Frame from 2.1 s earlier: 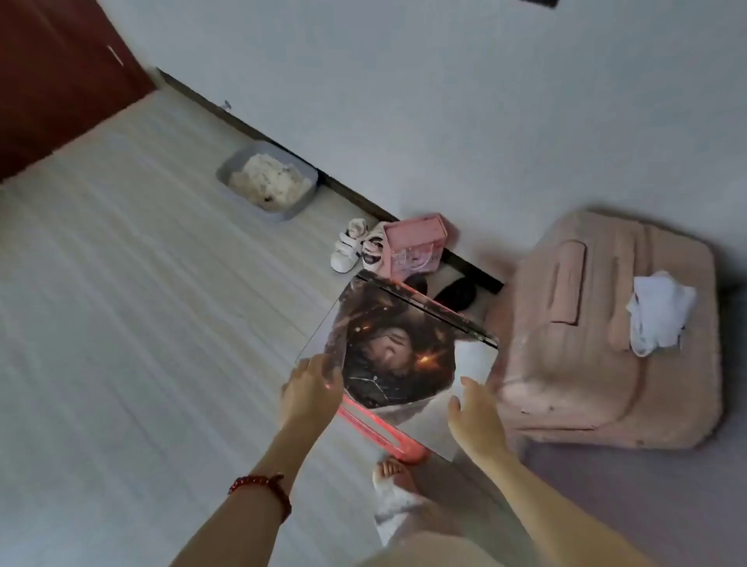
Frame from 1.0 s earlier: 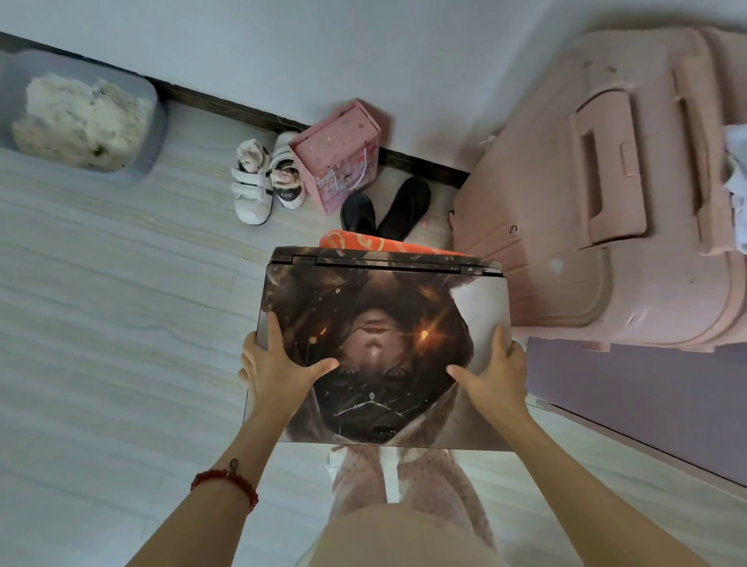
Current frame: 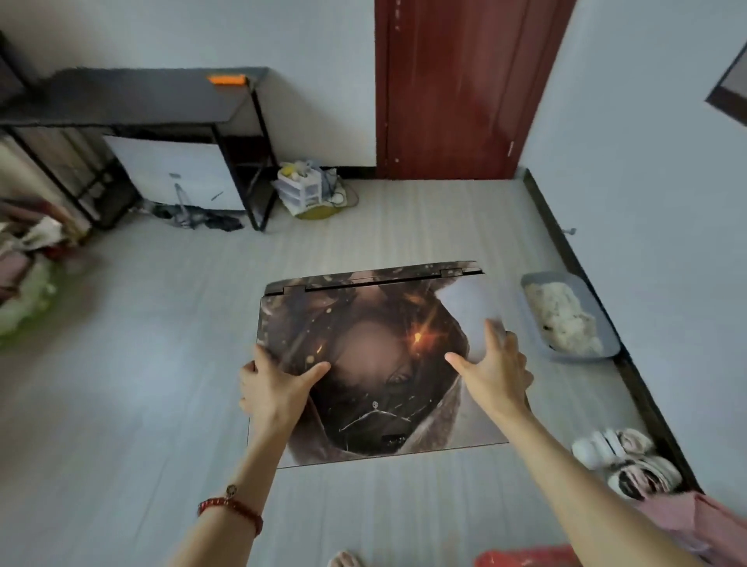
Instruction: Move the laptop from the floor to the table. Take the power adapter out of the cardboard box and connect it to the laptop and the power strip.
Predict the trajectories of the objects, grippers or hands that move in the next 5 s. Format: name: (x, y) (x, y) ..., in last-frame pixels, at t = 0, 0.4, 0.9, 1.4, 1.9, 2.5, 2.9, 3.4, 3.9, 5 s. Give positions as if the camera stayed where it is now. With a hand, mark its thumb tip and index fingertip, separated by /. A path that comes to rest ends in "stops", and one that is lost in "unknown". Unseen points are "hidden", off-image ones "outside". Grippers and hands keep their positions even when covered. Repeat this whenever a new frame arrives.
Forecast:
laptop with printed lid: (379, 362) (199, 230) (135, 153) (84, 103) (98, 73) (114, 75) (122, 75) (124, 76) (124, 76) (104, 58)
left hand: (328, 361)/(274, 352) (155, 242)/(97, 251) (101, 171)/(54, 188) (59, 118)/(23, 128) (84, 86)/(58, 94) (105, 86)/(89, 88) (115, 85)/(100, 83) (121, 88)/(104, 83) (121, 90)/(106, 86) (38, 87)/(38, 90)
right hand: (447, 351)/(486, 320) (260, 210)/(291, 184) (175, 137)/(195, 124) (120, 97)/(140, 90) (130, 73)/(146, 69) (143, 80)/(159, 80) (149, 82)/(164, 82) (148, 87)/(166, 84) (150, 86)/(166, 83) (76, 82)/(75, 85)

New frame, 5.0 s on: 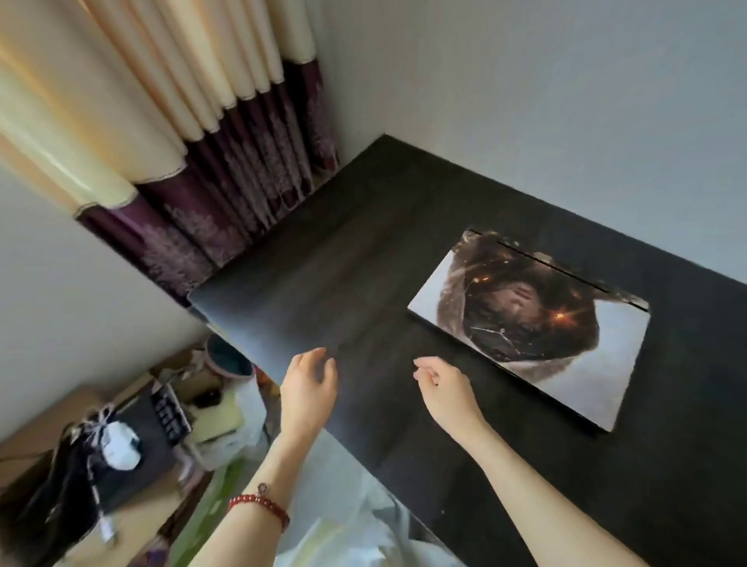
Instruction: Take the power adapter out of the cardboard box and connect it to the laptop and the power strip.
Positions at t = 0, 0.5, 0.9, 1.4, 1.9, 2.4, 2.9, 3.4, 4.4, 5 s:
black power adapter with cables: (52, 510) (52, 510) (52, 510) (64, 499) (42, 494) outside outside outside (436, 371) (494, 469)
left hand: (328, 361)/(324, 351) (42, 551)/(41, 544) (45, 496)/(9, 495) (85, 485)/(52, 487) (78, 499)/(46, 481) outside outside outside (392, 394)/(449, 323) (447, 471)/(516, 463)
right hand: (421, 371)/(411, 362) (161, 468)/(157, 467) (73, 436)/(83, 434) (74, 437)/(91, 412) (84, 431)/(88, 404) (30, 443)/(21, 424) outside outside (484, 320)/(494, 266) (550, 485)/(566, 463)

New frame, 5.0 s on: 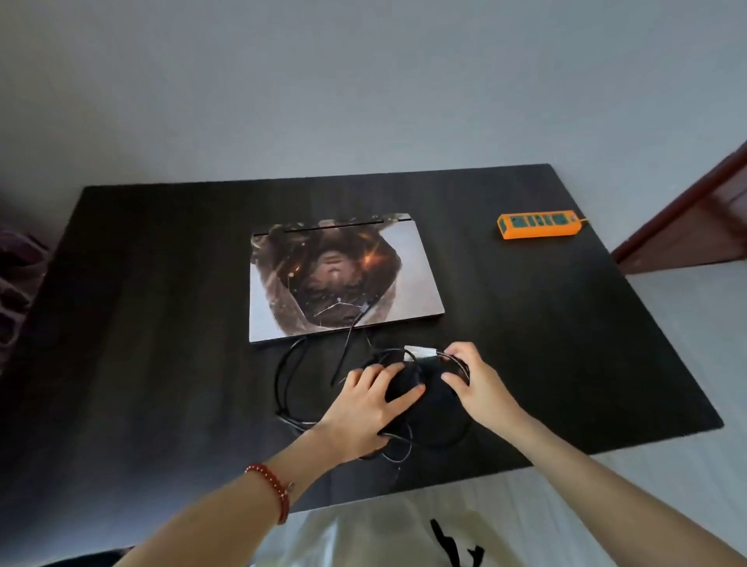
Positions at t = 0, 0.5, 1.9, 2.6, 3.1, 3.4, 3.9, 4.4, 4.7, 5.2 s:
black power adapter with cables: (409, 400) (402, 421) (437, 389) hidden hidden hidden hidden hidden hidden hidden
left hand: (382, 434)/(418, 382) (401, 437)/(423, 395) (392, 271)/(391, 265) (399, 181)/(390, 171) (357, 220)/(357, 223) (353, 221)/(352, 227) (348, 218)/(347, 227) (347, 220)/(341, 229) stops
right hand: (444, 376)/(443, 353) (496, 379)/(492, 357) (451, 268)/(447, 259) (462, 142)/(457, 147) (399, 183)/(395, 175) (367, 211)/(365, 210) (359, 213)/(354, 214) (368, 216)/(357, 214) stops

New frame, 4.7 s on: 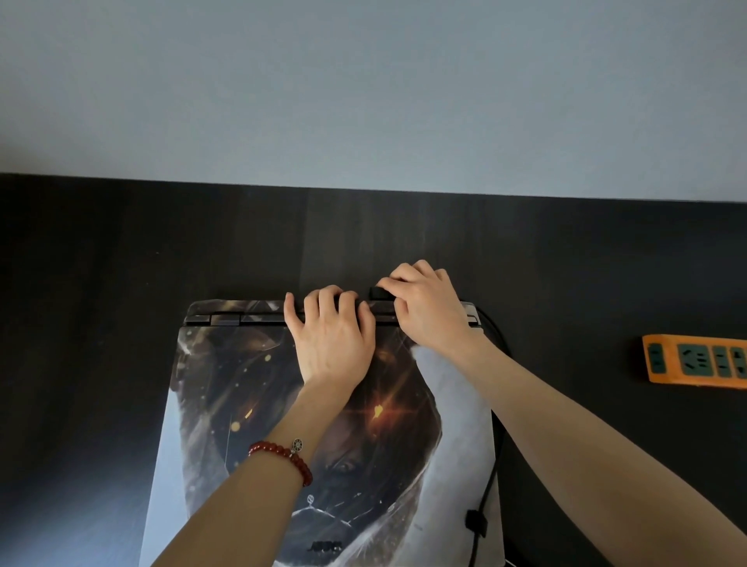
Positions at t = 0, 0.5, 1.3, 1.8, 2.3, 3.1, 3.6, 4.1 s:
black power adapter with cables: hidden hidden outside outside outside outside (709, 247) (693, 256)
left hand: (358, 304)/(349, 307) (358, 306)/(348, 309) outside outside outside (740, 340)/(735, 243) (628, 271)/(662, 200) (644, 281)/(695, 230)
right hand: (399, 291)/(380, 279) (399, 293)/(379, 281) outside outside outside outside outside outside

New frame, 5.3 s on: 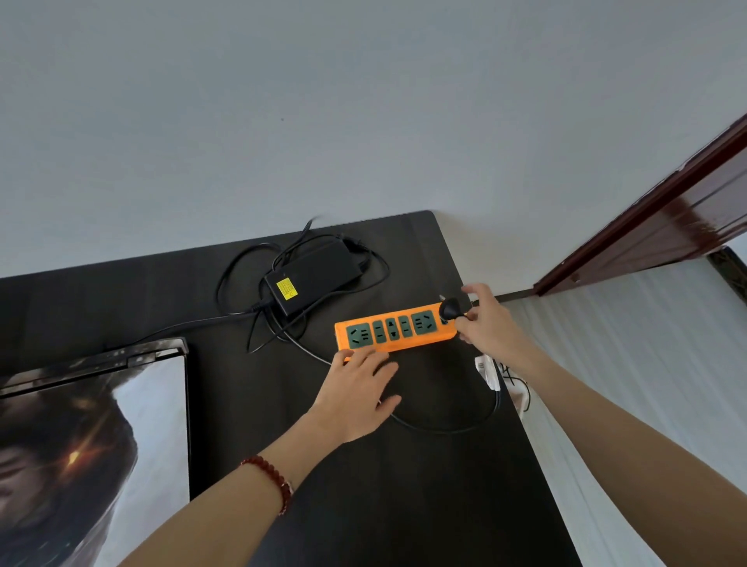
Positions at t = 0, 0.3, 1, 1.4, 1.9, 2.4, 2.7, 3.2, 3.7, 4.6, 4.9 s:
left hand: (399, 393)/(398, 358) (387, 421)/(378, 414) (320, 246)/(325, 243) (330, 244)/(333, 252) (335, 253)/(339, 251) (321, 256)/(327, 257) (321, 261)/(327, 262) (333, 272)/(333, 269) (334, 285)/(335, 290) (329, 339)/(324, 311) (269, 455)/(263, 426)
right hand: (456, 320)/(461, 288) (471, 295)/(459, 294) (450, 283)/(441, 288) (432, 291)/(423, 294) (441, 287)/(431, 282) (434, 294)/(420, 290) (430, 301)/(419, 297) (429, 321)/(428, 313) (429, 324)/(426, 322) (448, 344)/(451, 319) (354, 469)/(339, 455)

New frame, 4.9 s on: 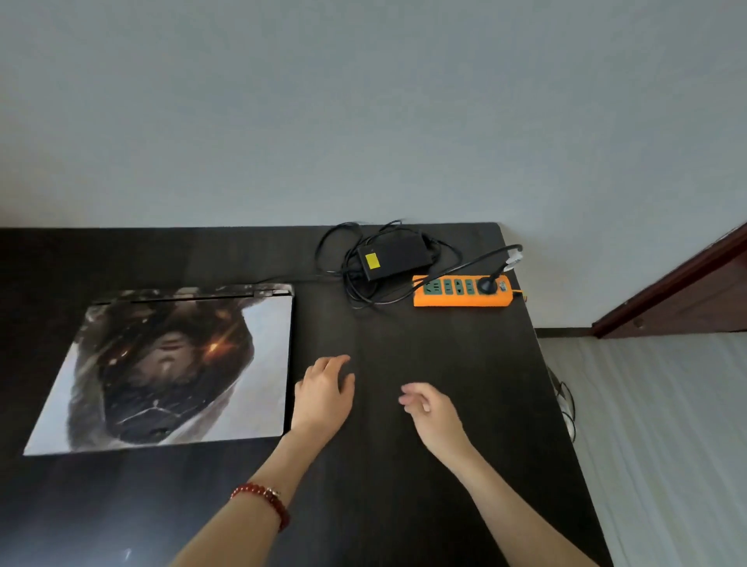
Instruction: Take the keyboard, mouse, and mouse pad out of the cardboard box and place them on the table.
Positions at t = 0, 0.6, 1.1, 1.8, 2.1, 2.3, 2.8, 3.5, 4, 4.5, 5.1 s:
left hand: (348, 370)/(345, 352) outside outside outside outside outside outside outside unknown
right hand: (409, 400)/(398, 388) outside outside outside outside outside outside outside unknown

